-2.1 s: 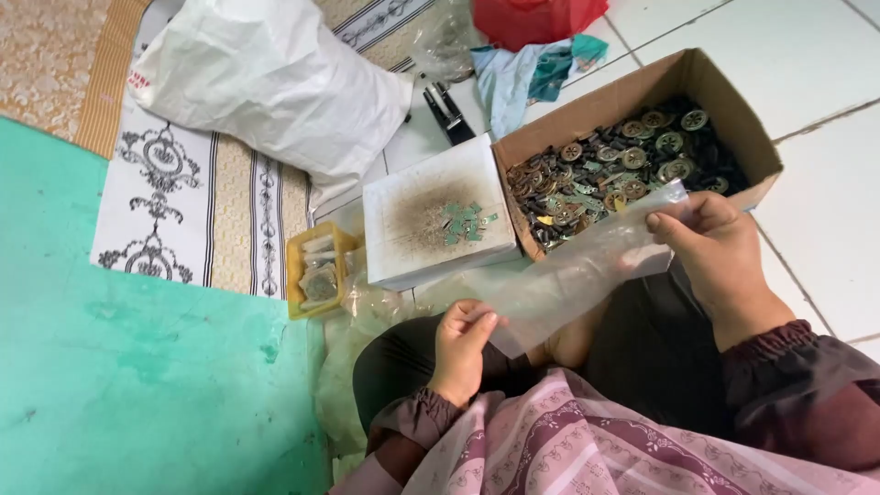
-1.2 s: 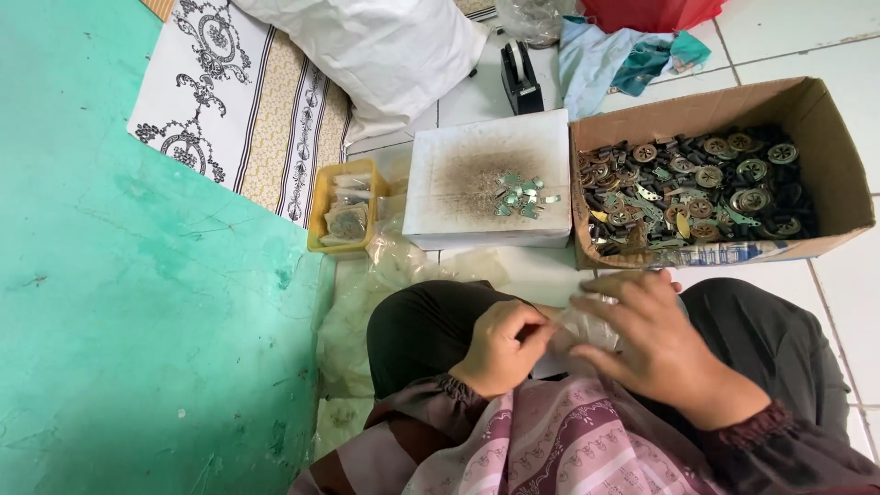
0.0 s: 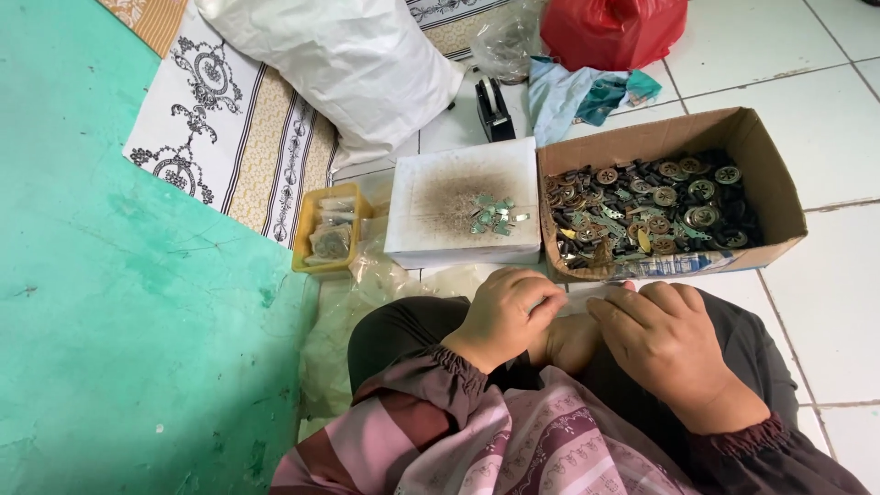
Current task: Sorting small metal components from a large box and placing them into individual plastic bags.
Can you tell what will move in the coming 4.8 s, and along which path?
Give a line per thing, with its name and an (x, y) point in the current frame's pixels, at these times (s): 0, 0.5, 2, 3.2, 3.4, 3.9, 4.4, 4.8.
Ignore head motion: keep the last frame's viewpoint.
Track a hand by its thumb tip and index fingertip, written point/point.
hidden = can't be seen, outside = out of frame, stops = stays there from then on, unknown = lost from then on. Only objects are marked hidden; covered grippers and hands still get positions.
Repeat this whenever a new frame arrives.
clear plastic bag: (582, 300) (585, 302) (507, 330) (502, 310) (503, 312) (509, 318) (509, 326) (515, 293)
small green metal piece: hidden hidden hidden hidden hidden (522, 230) (521, 233) (507, 218)
left hand: (559, 298)/(555, 293) (571, 322)/(580, 311) (484, 326)/(500, 310) (482, 314)/(494, 305) (481, 315)/(495, 307) (482, 325)/(491, 312) (478, 326)/(491, 311) (476, 286)/(491, 266)
right hand: (605, 313)/(594, 298) (610, 318)/(602, 308) (526, 362)/(517, 339) (524, 247)/(517, 224) (524, 243)/(518, 230) (524, 234)/(522, 230) (523, 238)/(520, 231) (510, 227)/(510, 221)

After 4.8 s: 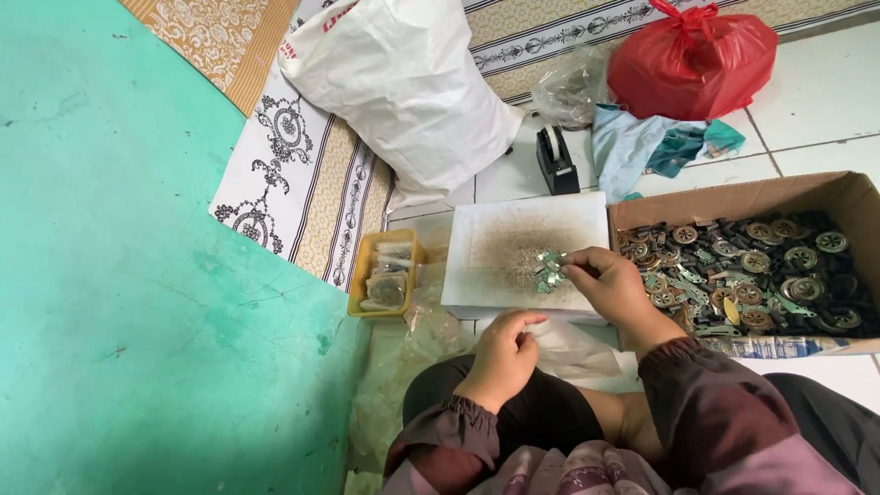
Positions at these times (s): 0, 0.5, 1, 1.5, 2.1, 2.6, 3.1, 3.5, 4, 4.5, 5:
clear plastic bag: (571, 348) (561, 349) (542, 356) (547, 351) (533, 355) (522, 358) (549, 363) (558, 367) (556, 369) (554, 367) (546, 359)
small green metal piece: hidden hidden hidden hidden hidden hidden hidden hidden (556, 293) (563, 274) hidden
left hand: (528, 336)/(545, 317) (532, 333)/(555, 305) (514, 363)/(530, 333) (516, 358)/(531, 327) (510, 353)/(518, 331) (504, 362)/(517, 333) (515, 372)/(529, 351) (527, 375)/(541, 354) (522, 378)/(540, 357) (523, 374)/(538, 352) (523, 344)/(541, 315)
right hand: (564, 272)/(564, 266) (562, 320)/(559, 314) (577, 306)/(572, 278) (584, 310)/(582, 310) (528, 364)/(524, 357) (548, 339)/(536, 334) (557, 315)/(553, 291) (562, 321)/(549, 302) (565, 316)/(555, 300) (576, 283)/(564, 279) (557, 338)/(552, 347)

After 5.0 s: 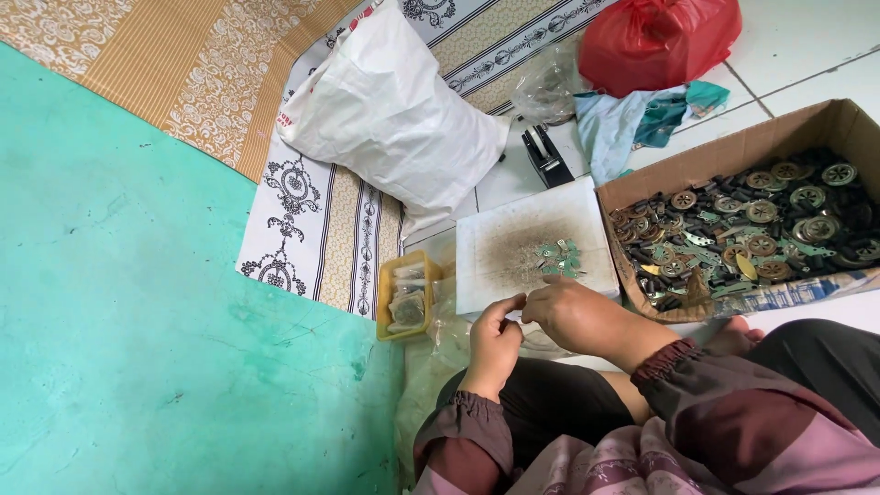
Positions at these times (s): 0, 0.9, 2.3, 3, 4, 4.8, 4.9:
clear plastic bag: (536, 338) (528, 317) (558, 341) (527, 345) (568, 348) (566, 357) (567, 357)
left hand: (512, 328)/(524, 298) (493, 321)/(512, 296) (529, 345)/(546, 323) (513, 344)/(525, 327) (539, 362)/(550, 342) (540, 368)/(551, 348) (540, 369)/(552, 348)
right hand: (535, 316)/(532, 326) (577, 292)/(575, 266) (578, 303)/(569, 290) (533, 333)/(516, 327) (566, 275)/(560, 248) (567, 258)/(561, 249) (568, 257)/(558, 250)

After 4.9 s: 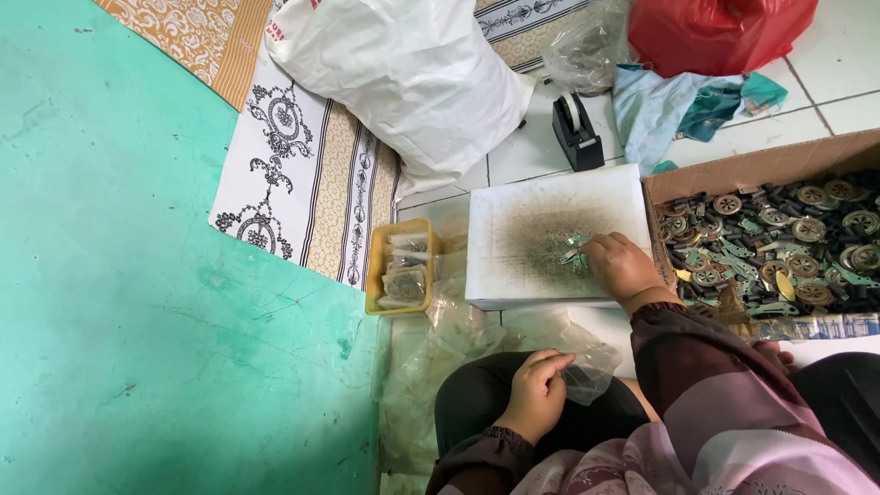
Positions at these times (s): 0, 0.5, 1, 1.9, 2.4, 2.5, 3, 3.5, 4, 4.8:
clear plastic bag: (588, 368) (589, 364) (586, 359) (587, 364) (586, 339) (589, 342) (597, 356) (596, 348) (594, 332) (580, 343)
small green metal piece: (577, 247) (605, 251) (598, 254) hidden hidden hidden hidden hidden hidden hidden
left hand: (556, 378)/(573, 358) (557, 377)/(572, 358) (553, 373)/(569, 354) (561, 342)/(581, 318) (557, 346)/(578, 315) (563, 353)/(583, 322) (569, 371)/(584, 344) (569, 361)/(586, 335) (554, 325)/(574, 294) (549, 354)/(564, 328)
right hand: (594, 258)/(584, 249) (613, 256)/(612, 250) (595, 278)/(600, 246) (595, 342)/(584, 348) (605, 294)/(600, 283) (614, 275)/(611, 268) (606, 260)/(603, 246) (619, 265)/(617, 251) (615, 285)/(606, 277) (596, 269)/(576, 251)

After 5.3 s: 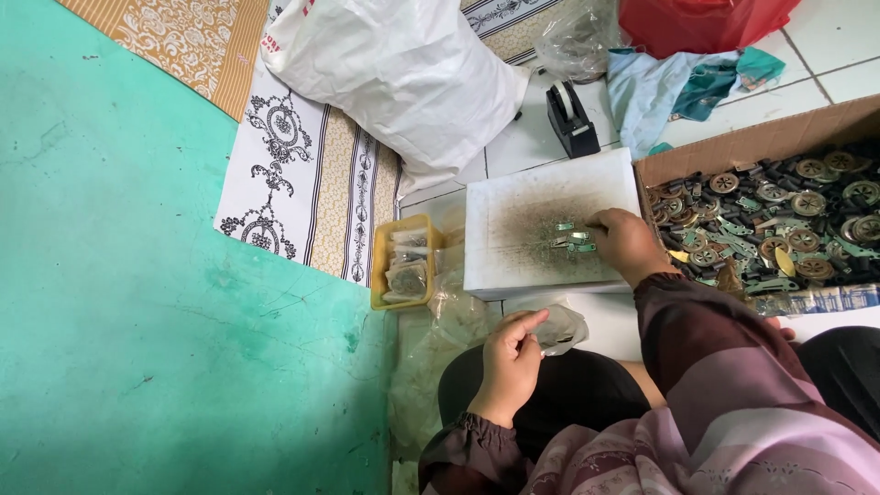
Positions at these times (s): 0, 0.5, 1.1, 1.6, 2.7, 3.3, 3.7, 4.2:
clear plastic bag: (558, 330) (555, 331) (552, 320) (558, 327) (526, 339) (539, 336) (547, 334) (558, 331)
left hand: (533, 340)/(548, 316) (533, 324)/(548, 302) (529, 331)/(541, 300) (524, 338)/(536, 316) (521, 340)/(526, 318) (541, 349)/(548, 333) (541, 350)/(547, 333) (539, 344)/(550, 320)
right hand: (597, 231)/(590, 224) (553, 306)/(544, 307) (598, 255)/(593, 245) (585, 280)/(589, 255) (533, 337)/(535, 334) (554, 350)/(553, 343) (557, 350)/(551, 341) (566, 305)/(558, 301)

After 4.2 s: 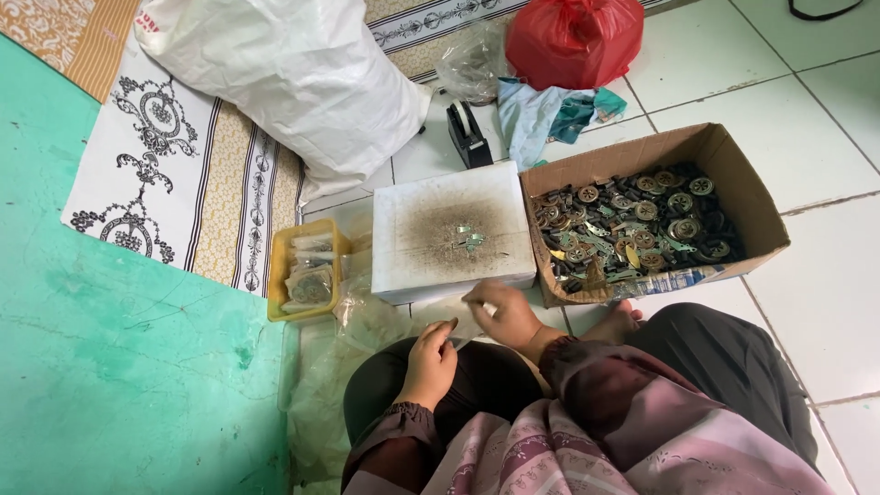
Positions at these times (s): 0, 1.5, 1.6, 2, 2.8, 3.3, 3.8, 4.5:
clear plastic bag: (463, 330) (452, 260) (447, 249) (431, 279) (444, 300) (456, 296) (443, 308) (454, 311)
small green metal piece: hidden hidden hidden (474, 246) (493, 226) hidden hidden hidden
left hand: (446, 343)/(456, 320) (419, 280)/(432, 239) (409, 271)/(420, 232) (407, 299)/(413, 259) (424, 314)/(431, 275) (430, 308)/(436, 272) (426, 329)/(432, 296) (433, 329)/(443, 296)
right hand: (470, 304)/(462, 301) (484, 220)/(477, 215) (492, 227)/(490, 220) (469, 257)/(481, 238) (500, 228)/(492, 219) (466, 242)/(457, 239) (465, 253)/(457, 238) (466, 237)/(460, 223)

